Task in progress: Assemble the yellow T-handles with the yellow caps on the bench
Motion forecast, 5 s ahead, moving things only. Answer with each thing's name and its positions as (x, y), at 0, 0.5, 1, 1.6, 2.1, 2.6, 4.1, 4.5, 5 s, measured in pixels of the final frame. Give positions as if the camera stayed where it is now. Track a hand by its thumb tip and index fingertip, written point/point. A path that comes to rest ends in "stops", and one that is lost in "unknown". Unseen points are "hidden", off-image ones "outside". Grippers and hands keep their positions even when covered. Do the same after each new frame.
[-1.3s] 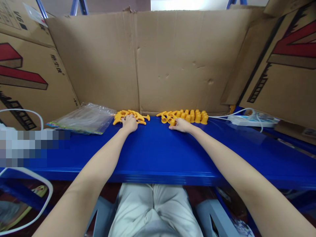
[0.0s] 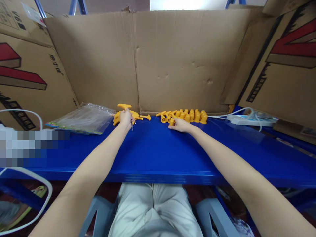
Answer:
yellow T-handle corkscrew: (125, 109) (138, 110) (146, 116) (146, 117) (150, 122) (151, 124) stops
yellow cap: (172, 122) (169, 122) (166, 125) (166, 124) (165, 124) stops
left hand: (128, 109)/(130, 110) (143, 109)/(141, 111) (146, 115)/(148, 116) (146, 115)/(148, 116) (154, 127)/(152, 118) (151, 128)/(153, 123) (150, 128)/(150, 124) stops
right hand: (169, 127)/(171, 125) (169, 126)/(169, 123) (168, 128)/(164, 123) (168, 128)/(164, 124) (165, 128)/(162, 123) (166, 128)/(163, 124) (165, 126)/(162, 123) (165, 127)/(165, 121) (165, 117)/(167, 129)

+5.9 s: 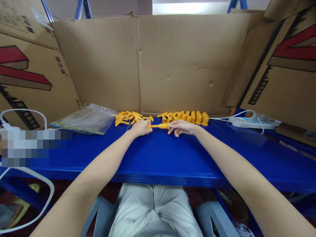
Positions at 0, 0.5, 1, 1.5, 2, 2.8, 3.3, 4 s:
yellow T-handle corkscrew: (151, 126) (152, 126) (151, 126) (152, 126) (152, 126) (157, 116) (157, 111) (158, 115)
yellow cap: (164, 126) (165, 126) (164, 125) (165, 126) (164, 126) (169, 113) (159, 116) (159, 120)
left hand: (150, 129)/(150, 126) (150, 128)/(150, 125) (150, 129)/(149, 126) (152, 129)/(150, 126) (154, 129)/(150, 127) (154, 125)/(151, 112) (151, 126)/(151, 127) (152, 127)/(151, 128)
right hand: (166, 126)/(169, 127) (167, 121)/(168, 129) (165, 125)/(167, 127) (165, 120)/(169, 127) (166, 121)/(168, 128) (171, 111)/(173, 110) (160, 118)/(156, 116) (174, 113)/(172, 111)

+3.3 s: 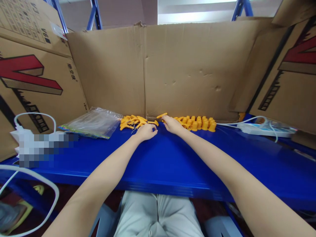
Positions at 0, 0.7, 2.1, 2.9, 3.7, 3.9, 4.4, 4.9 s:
yellow T-handle corkscrew: hidden (154, 123) (154, 123) (148, 112) (155, 122) (154, 122) (158, 129) (158, 131)
yellow cap: hidden hidden (182, 132) (179, 130) (173, 131) stops
left hand: (156, 131)/(156, 132) (157, 131)/(156, 133) (151, 125)/(154, 122) (150, 108)/(149, 112) (154, 119)/(155, 122) (153, 119)/(154, 122) (159, 128)/(158, 122) (157, 134)/(160, 129)
right hand: (165, 123)/(161, 121) (179, 118)/(177, 116) (180, 137)/(181, 134) (177, 134)/(179, 131) (175, 135)/(171, 130) (176, 135)/(173, 130) (173, 134)/(170, 129) (173, 133)/(170, 128)

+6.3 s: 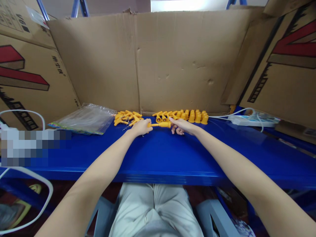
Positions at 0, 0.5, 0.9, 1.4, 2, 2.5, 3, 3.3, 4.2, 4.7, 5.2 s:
yellow T-handle corkscrew: (152, 125) (152, 125) (152, 125) (152, 125) (152, 126) (152, 126) (152, 126) (152, 125) (152, 126) (151, 123) (149, 106)
yellow cap: (165, 124) (166, 125) (165, 124) (165, 124) (164, 125) (165, 125) (165, 125) (164, 125) (165, 126) (164, 121) (156, 109)
left hand: (151, 128)/(150, 126) (152, 129)/(150, 126) (153, 129)/(150, 127) (153, 129)/(150, 127) (153, 129)/(150, 127) (154, 129)/(150, 127) (154, 129)/(150, 127) (153, 129)/(150, 127) (154, 129)/(150, 127) (153, 127)/(152, 120) (147, 123)/(146, 119)
right hand: (168, 119)/(168, 127) (167, 119)/(170, 128) (166, 124)/(168, 125) (166, 126)/(167, 124) (166, 124)/(166, 124) (166, 120)/(168, 127) (166, 122)/(168, 127) (167, 121)/(167, 127) (168, 126)/(166, 126) (167, 122)/(168, 118) (156, 112)/(151, 106)

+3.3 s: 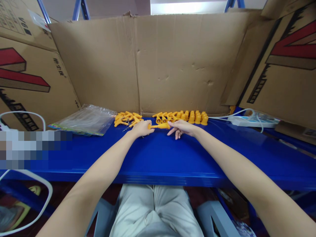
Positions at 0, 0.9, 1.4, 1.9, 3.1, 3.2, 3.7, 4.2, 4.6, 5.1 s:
yellow T-handle corkscrew: (152, 126) (152, 127) (151, 124) (149, 107) (150, 115) stops
yellow cap: (164, 126) (165, 127) (164, 122) (155, 110) (153, 120) stops
yellow cap: hidden hidden hidden hidden (191, 118) (191, 118) (191, 119) (191, 118) (192, 117) (174, 126)
left hand: (153, 130)/(150, 128) (154, 130)/(150, 128) (153, 128)/(152, 121) (147, 124)/(146, 120) (147, 126)/(147, 125) (147, 126)/(147, 125) (147, 126)/(147, 126) (141, 128)/(144, 126) (144, 128)/(145, 128) (149, 131)/(148, 130)
right hand: (166, 121)/(167, 128) (167, 127)/(166, 127) (167, 123)/(168, 119) (156, 113)/(151, 107) (153, 122)/(151, 120) (154, 120)/(153, 117) (191, 118)/(190, 117) (192, 119)/(192, 116) (192, 116)/(193, 114) (171, 124)/(174, 122)

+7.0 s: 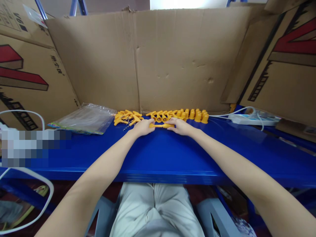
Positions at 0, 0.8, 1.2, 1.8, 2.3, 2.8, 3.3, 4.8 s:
right hand: (168, 128)/(163, 124) (168, 121)/(172, 130) (168, 125)/(169, 124) (167, 121)/(168, 125) (167, 120)/(171, 128) (168, 125)/(168, 124) (168, 124)/(169, 127) (168, 121)/(167, 126)

